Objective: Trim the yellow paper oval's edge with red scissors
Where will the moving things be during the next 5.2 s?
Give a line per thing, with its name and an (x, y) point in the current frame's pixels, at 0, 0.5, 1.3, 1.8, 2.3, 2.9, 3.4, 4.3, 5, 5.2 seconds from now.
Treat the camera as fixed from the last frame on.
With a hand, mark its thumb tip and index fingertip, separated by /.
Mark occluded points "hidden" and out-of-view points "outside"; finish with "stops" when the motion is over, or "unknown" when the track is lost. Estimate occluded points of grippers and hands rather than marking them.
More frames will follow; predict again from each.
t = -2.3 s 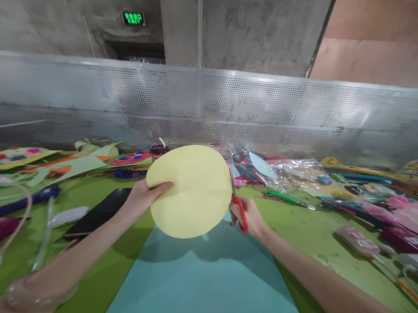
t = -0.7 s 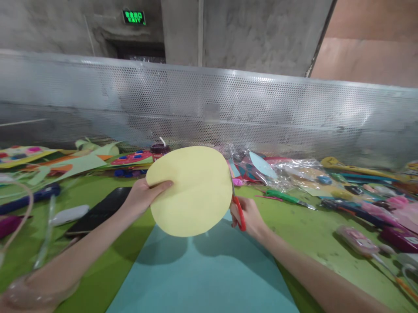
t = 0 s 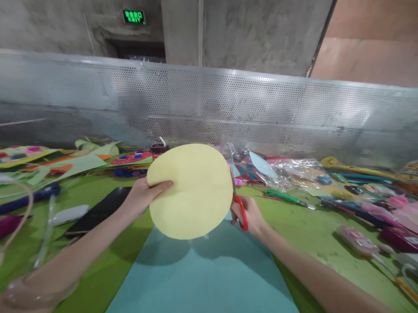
yellow paper oval: (190, 191) (191, 191) (190, 192) (192, 194) (192, 194) (190, 193) (190, 193) (193, 201) (192, 203) (192, 204)
left hand: (172, 183)/(171, 179) (173, 183)/(171, 179) (172, 183)/(171, 179) (173, 185)/(174, 181) (174, 185)/(174, 180) (174, 184)/(174, 180) (173, 183)/(173, 181) (178, 190)/(179, 187) stops

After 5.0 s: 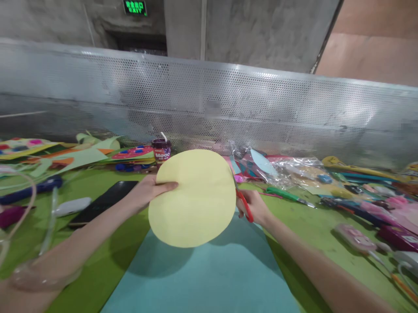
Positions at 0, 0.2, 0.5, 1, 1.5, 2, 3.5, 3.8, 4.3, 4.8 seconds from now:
yellow paper oval: (193, 198) (193, 199) (193, 201) (192, 203) (192, 205) (191, 208) (188, 208) (189, 211) stops
left hand: (179, 186)/(181, 182) (180, 186)/(181, 183) (180, 186)/(182, 183) (181, 188)/(182, 186) (181, 190)/(183, 187) (180, 191)/(183, 189) (179, 189)/(180, 189) (179, 189)/(181, 190) (180, 190)/(182, 191) (180, 193)/(183, 193)

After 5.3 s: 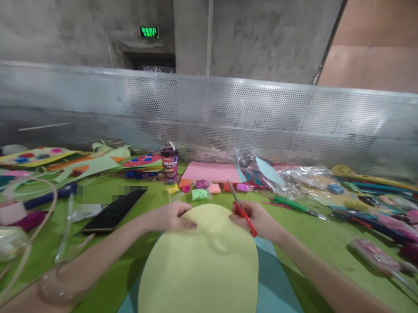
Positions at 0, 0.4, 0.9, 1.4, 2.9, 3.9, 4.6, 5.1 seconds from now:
yellow paper oval: (201, 265) (215, 194) (209, 185) (201, 205) stops
red-handled scissors: (240, 210) (263, 189) (257, 193) (250, 197) (244, 206) stops
left hand: (197, 223)/(200, 221) (185, 189)/(190, 188) (192, 194)/(194, 191) (182, 185)/(184, 186) (182, 184)/(184, 187) (182, 184)/(184, 185) (181, 183)/(182, 182) (181, 183)/(181, 183)
right hand: (231, 217)/(237, 217) (248, 189)/(250, 191) (244, 193)/(245, 197) (244, 201)/(248, 206) (239, 211)/(240, 214) (238, 210)/(238, 215) (240, 213)/(240, 218) (239, 212)/(241, 217)

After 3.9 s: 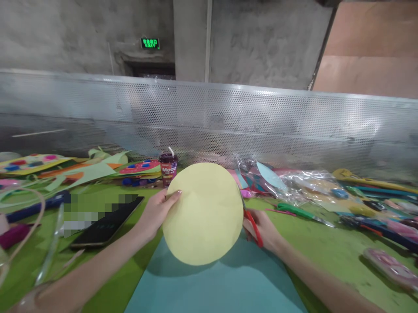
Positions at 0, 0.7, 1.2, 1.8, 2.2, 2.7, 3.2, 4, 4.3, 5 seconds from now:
yellow paper oval: (203, 213) (199, 213) (201, 216) (202, 218) (202, 220) (202, 222) stops

